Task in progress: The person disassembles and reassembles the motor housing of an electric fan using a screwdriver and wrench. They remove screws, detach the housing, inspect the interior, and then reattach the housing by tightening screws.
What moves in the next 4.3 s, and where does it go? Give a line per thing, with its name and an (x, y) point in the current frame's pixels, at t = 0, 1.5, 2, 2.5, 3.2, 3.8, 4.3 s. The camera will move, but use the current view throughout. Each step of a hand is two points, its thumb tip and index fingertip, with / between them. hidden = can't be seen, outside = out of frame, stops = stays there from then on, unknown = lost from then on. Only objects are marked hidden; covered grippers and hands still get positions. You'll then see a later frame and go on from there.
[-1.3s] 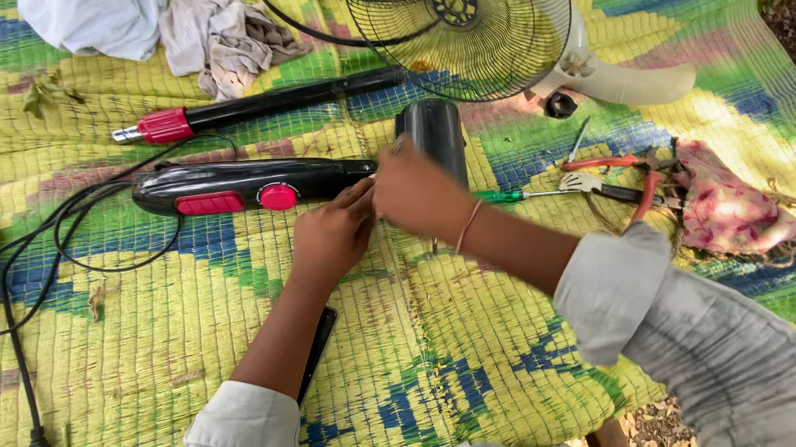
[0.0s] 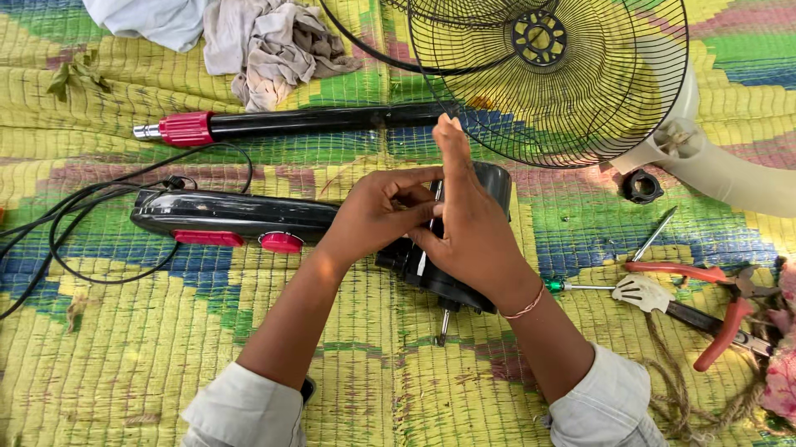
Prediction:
black fan motor housing with red-button control column: (450, 248) (457, 253) (457, 246) (451, 244) (443, 230) (446, 221) (453, 216)
flat-tip metal screwdriver shaft: hidden hidden hidden (391, 232) (360, 226) (409, 296) (406, 291)
left hand: (439, 208)/(448, 171) (427, 219)/(419, 181) (421, 226)/(408, 185) (413, 245)/(403, 227) (388, 225)/(382, 209) (421, 302)/(418, 290) (405, 307)/(415, 286)
right hand: (407, 226)/(442, 127) (446, 193)/(437, 161) (449, 189)/(440, 165) (447, 185)/(439, 165) (440, 163)/(432, 146) (447, 155)/(436, 143) (448, 150)/(438, 141)

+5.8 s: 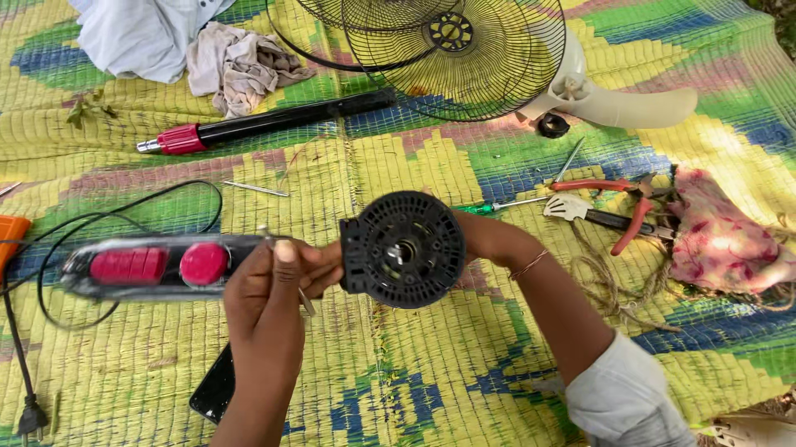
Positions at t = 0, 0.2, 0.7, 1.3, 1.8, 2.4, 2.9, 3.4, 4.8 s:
black fan motor housing with red-button control column: (402, 248) (402, 245) (395, 234) (396, 235) (397, 240) (396, 230) stops
flat-tip metal screwdriver shaft: (291, 277) (309, 269) (309, 262) (305, 254) (278, 255) (350, 284) (348, 283) (370, 271) (360, 253)
left hand: (289, 247)/(319, 260) (303, 242)/(332, 254) (306, 236)/(340, 250) (290, 228)/(322, 252) (265, 230)/(304, 238) (350, 302)/(371, 282) (353, 299)/(352, 286) (374, 290)/(375, 279) (365, 259)/(369, 273)
right hand: (435, 266)/(413, 226) (441, 266)/(427, 221) (414, 270)/(416, 167) (400, 279)/(407, 173) (403, 284)/(402, 186) (396, 244)/(407, 161) (395, 237)/(408, 161) (445, 182)/(411, 176) (443, 193)/(414, 182)

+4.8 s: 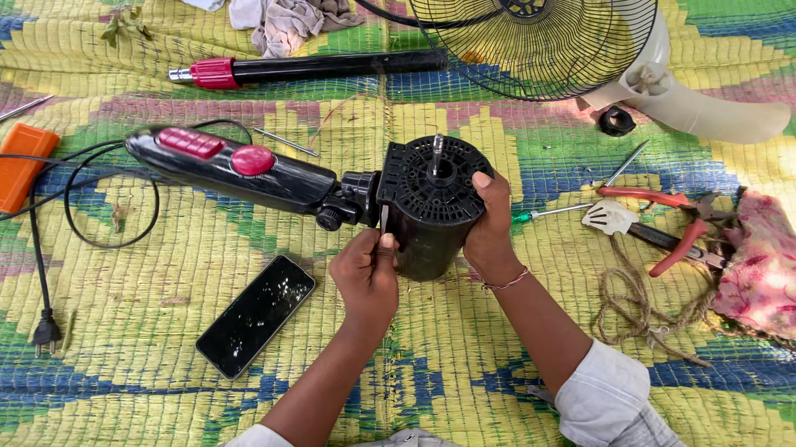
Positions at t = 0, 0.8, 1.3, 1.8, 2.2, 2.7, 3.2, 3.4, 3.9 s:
black fan motor housing with red-button control column: (433, 206) (430, 204) (417, 210) (420, 212) (420, 213) (420, 219) (418, 218) (418, 217) (423, 208)
flat-tip metal screwdriver shaft: (384, 226) (392, 231) (360, 217) (351, 213) (366, 222) (348, 217) (366, 229) (365, 230) (323, 207)
left hand: (389, 233)/(391, 248) (388, 242)/(380, 246) (372, 224)/(378, 241) (360, 221)/(358, 189) (378, 230)/(374, 179) (373, 226)/(378, 189) (394, 250)/(372, 181) (397, 248)/(374, 179) (319, 219)/(322, 191)
right hand: (484, 175)/(453, 159) (486, 168)/(455, 155) (464, 190)/(441, 163) (470, 195)/(449, 157) (431, 251)/(440, 155) (418, 279)/(455, 139) (410, 267)/(431, 161) (411, 265)/(434, 159) (429, 250)/(458, 145)

